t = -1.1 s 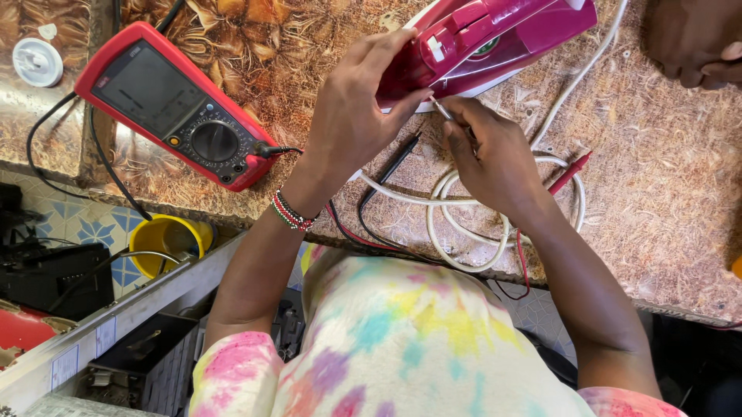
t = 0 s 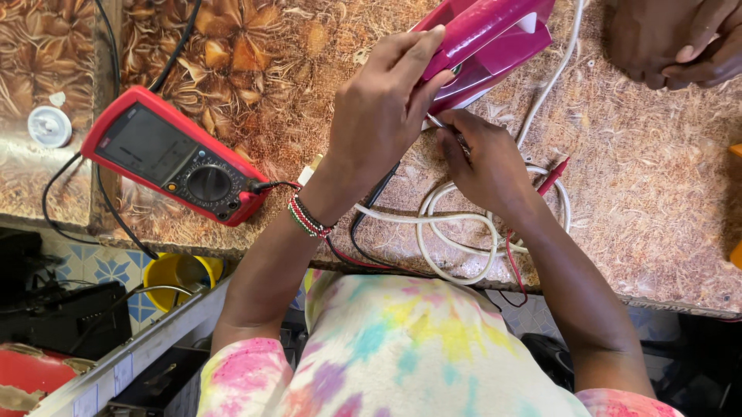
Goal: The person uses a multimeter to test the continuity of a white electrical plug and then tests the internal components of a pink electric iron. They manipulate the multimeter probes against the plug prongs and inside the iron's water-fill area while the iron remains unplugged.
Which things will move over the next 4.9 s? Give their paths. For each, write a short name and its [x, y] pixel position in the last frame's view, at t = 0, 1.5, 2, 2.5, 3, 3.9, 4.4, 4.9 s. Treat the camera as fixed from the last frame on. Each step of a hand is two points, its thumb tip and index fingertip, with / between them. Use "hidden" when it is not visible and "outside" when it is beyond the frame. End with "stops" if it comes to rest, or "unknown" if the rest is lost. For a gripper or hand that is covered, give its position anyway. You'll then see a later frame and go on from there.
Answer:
pink electric iron: [475, 49] [477, 55] [454, 69] [452, 73] [449, 73] [449, 76] [450, 73] [456, 71]
thin metal screwdriver: [446, 130] [453, 121] [410, 140] [394, 143] [392, 140] [400, 134] [397, 130] hidden
left hand: [448, 77]/[437, 25] [450, 75]/[447, 10] [375, 139]/[394, 53] [371, 140]/[363, 95] [379, 140]/[371, 66] [388, 131]/[381, 54] [393, 131]/[388, 60] [367, 121]/[381, 52]
right hand: [441, 134]/[435, 129] [446, 124]/[454, 139] [410, 150]/[398, 138] [396, 153]/[390, 153] [392, 150]/[389, 151] [397, 140]/[393, 150] [393, 132]/[391, 155] [513, 75]/[560, 37]

